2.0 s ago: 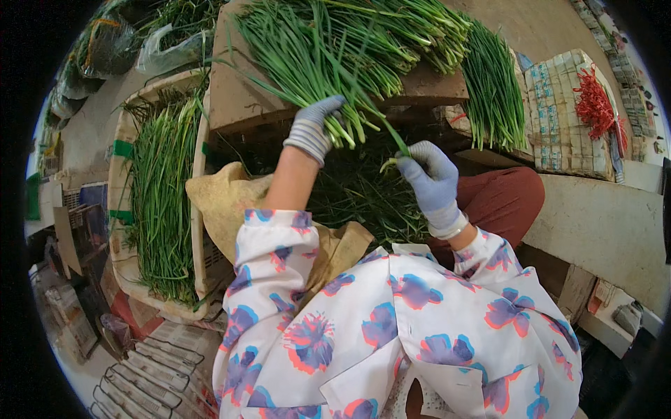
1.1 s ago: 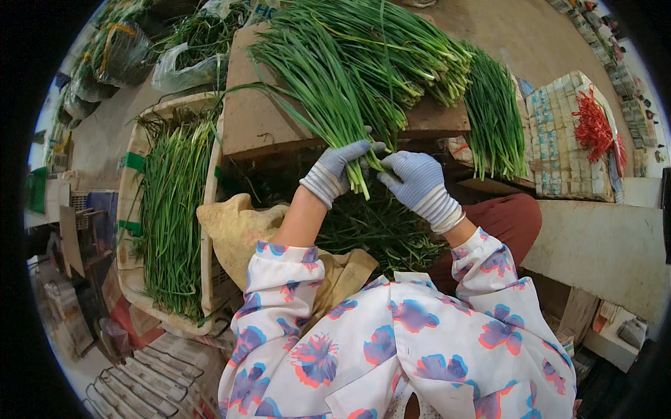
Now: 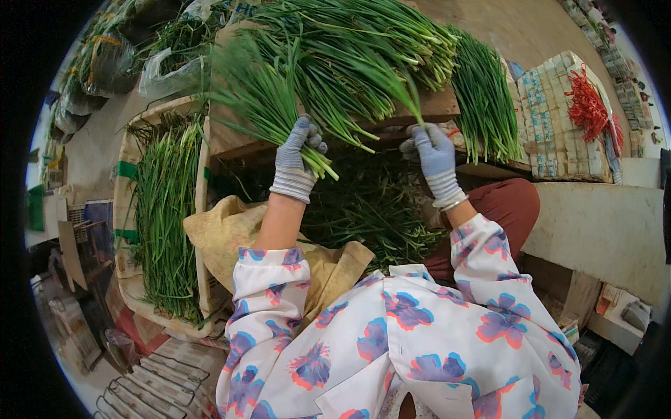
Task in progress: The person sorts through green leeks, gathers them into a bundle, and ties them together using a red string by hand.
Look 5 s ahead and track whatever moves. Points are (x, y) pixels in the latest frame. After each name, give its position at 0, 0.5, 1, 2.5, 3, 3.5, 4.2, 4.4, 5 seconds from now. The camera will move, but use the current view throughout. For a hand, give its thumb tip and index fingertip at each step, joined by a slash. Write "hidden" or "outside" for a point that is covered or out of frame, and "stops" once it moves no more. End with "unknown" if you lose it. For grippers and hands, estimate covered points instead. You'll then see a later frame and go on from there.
handful of green leeks: (267, 105) (275, 120) (283, 113) (281, 117) (268, 114) (284, 120) (199, 246) (170, 237) outside
left hand: (302, 121)/(308, 119) (315, 144)/(313, 138) (326, 143)/(323, 143) (327, 150)/(324, 146) (309, 140)/(315, 140) (330, 157)/(331, 148) (231, 322)/(229, 305) (208, 294)/(206, 281) (496, 96)/(505, 57)
right hand: (416, 130)/(409, 133) (362, 152)/(370, 148) (342, 170)/(336, 163) (348, 162)/(346, 163) (392, 222)/(384, 214) (360, 189)/(358, 183) (369, 119)/(349, 128) (306, 239)/(292, 208) outside

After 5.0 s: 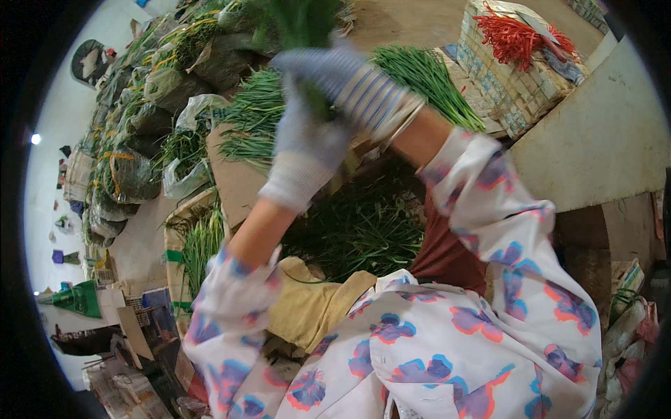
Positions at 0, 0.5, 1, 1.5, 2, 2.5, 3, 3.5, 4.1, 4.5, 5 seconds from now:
handful of green leeks: (306, 31) (421, 78) hidden hidden hidden hidden hidden hidden hidden hidden hidden
red string: hidden (424, 128) (424, 128) (426, 141) (426, 134) (436, 102) (448, 88) (465, 97) (464, 97) stops
left hand: (348, 108)/(338, 76) (427, 156)/(417, 139) (419, 158)/(412, 155) (419, 153)/(418, 152) (423, 139)/(423, 138) (436, 104)/(438, 106) (446, 101)/(446, 101) (459, 108)/(456, 108) stops
right hand: (276, 62)/(284, 53) (433, 102)/(438, 77) (426, 117)/(427, 90) (476, 101)/(477, 104) (471, 105)/(477, 108) (464, 100)/(467, 102) (463, 101)/(466, 101) (465, 113)/(463, 110) (463, 111)/(461, 109) stops

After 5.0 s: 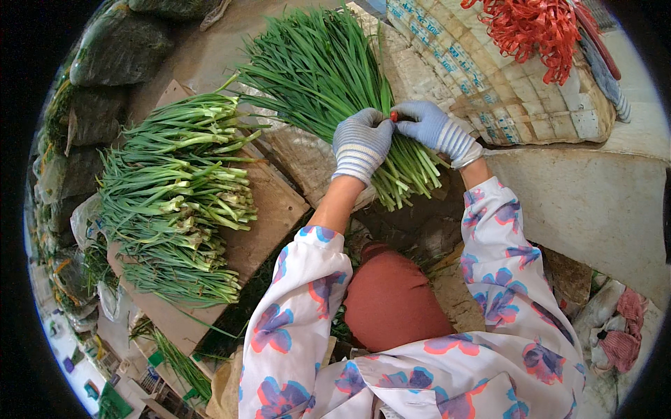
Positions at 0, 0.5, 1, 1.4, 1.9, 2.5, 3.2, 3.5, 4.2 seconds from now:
large bundle of cleaned leeks: (338, 94) (338, 93) (333, 97) (345, 91) (335, 98) (343, 98) hidden hidden (100, 348)
red string: (393, 116) (388, 116) (375, 130) (368, 128) (377, 125) (372, 129) outside hidden (137, 353)
left hand: (389, 123)/(381, 123) (387, 118)/(380, 120) (372, 115)/(305, 105) (380, 126)/(344, 99) (364, 124)/(358, 123) (352, 123)/(357, 126) unknown
right hand: (396, 127)/(389, 114) (394, 123)/(393, 114) (386, 122)/(385, 118) (358, 112)/(366, 104) (382, 183)/(402, 171) (404, 101)/(415, 95) unknown

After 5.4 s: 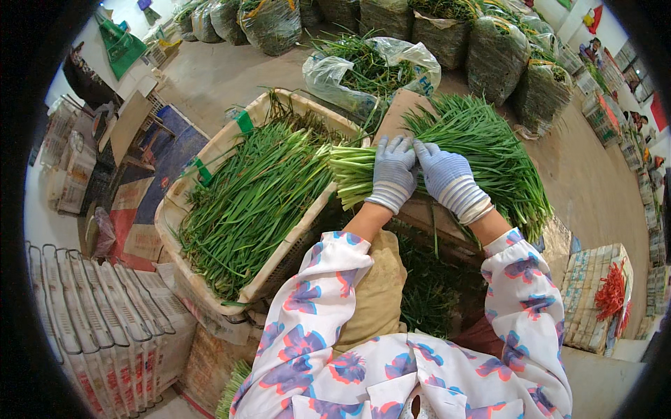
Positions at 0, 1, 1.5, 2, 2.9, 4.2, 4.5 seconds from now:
large bundle of cleaned leeks: (440, 155) (453, 175) (452, 185) (433, 186) (286, 246) (264, 412) (245, 418)
red string: (413, 147) hidden hidden (384, 182) hidden hidden hidden
left hand: (413, 164)/(415, 151) (392, 194)/(384, 164) (389, 182)/(385, 165) (387, 198)/(372, 160) (342, 232)/(315, 200) (269, 370)/(258, 362) (235, 303)/(224, 290)
right hand: (427, 167)/(421, 147) (388, 154)/(382, 160) (396, 162)/(391, 167) (390, 125)/(385, 134) (376, 178)/(350, 141) (238, 302)/(186, 271) (350, 209)/(340, 181)

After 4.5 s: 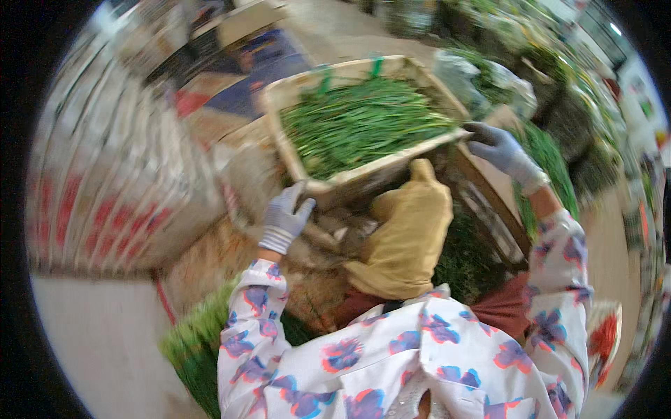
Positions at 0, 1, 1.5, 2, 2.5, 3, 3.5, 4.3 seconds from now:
pile of unsorted leeks: (547, 173) (550, 192) (552, 192) (543, 195) stops
left hand: (310, 203)/(304, 186) (547, 190)/(513, 179) (534, 186)/(532, 187) (500, 176)/(492, 169) (487, 208)/(492, 213) (500, 217)/(502, 222) (506, 215)/(508, 220) (508, 217)/(509, 221)
right hand: (471, 148)/(466, 129) (561, 212)/(567, 216) (558, 204)/(556, 192) (572, 210)/(579, 199) (515, 229)/(518, 238) (505, 248)/(495, 251) (508, 238)/(513, 234) (494, 293)/(493, 285)

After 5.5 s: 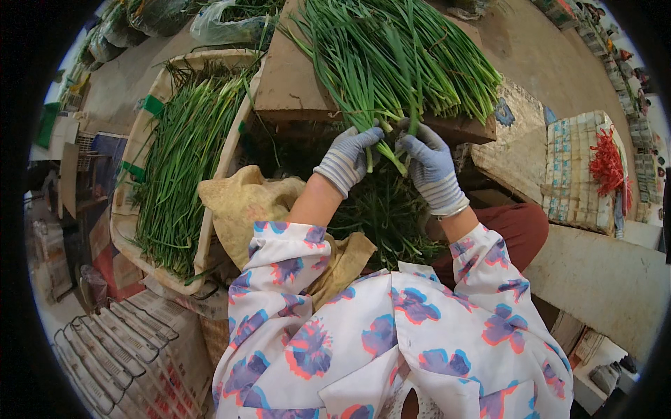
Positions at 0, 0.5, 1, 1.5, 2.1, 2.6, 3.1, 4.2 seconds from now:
small handful of green leeks: (356, 100) (350, 103) (351, 107) (282, 102) (314, 111) (357, 64) (293, 126) (317, 105)
leek with a yellowed leaf: hidden hidden hidden hidden (377, 119) outside (351, 91) (342, 111)
left hand: (375, 130)/(378, 124) (374, 144)/(368, 129) (369, 147)/(361, 137) (317, 112)/(314, 120) (355, 140)/(360, 139) (382, 70)/(384, 71) (351, 138)/(353, 134) (354, 118)/(350, 117)
right hand: (408, 140)/(404, 122) (429, 181)/(422, 167) (450, 18)/(442, 2) (457, 188)/(453, 173) (423, 149)/(423, 137) unknown

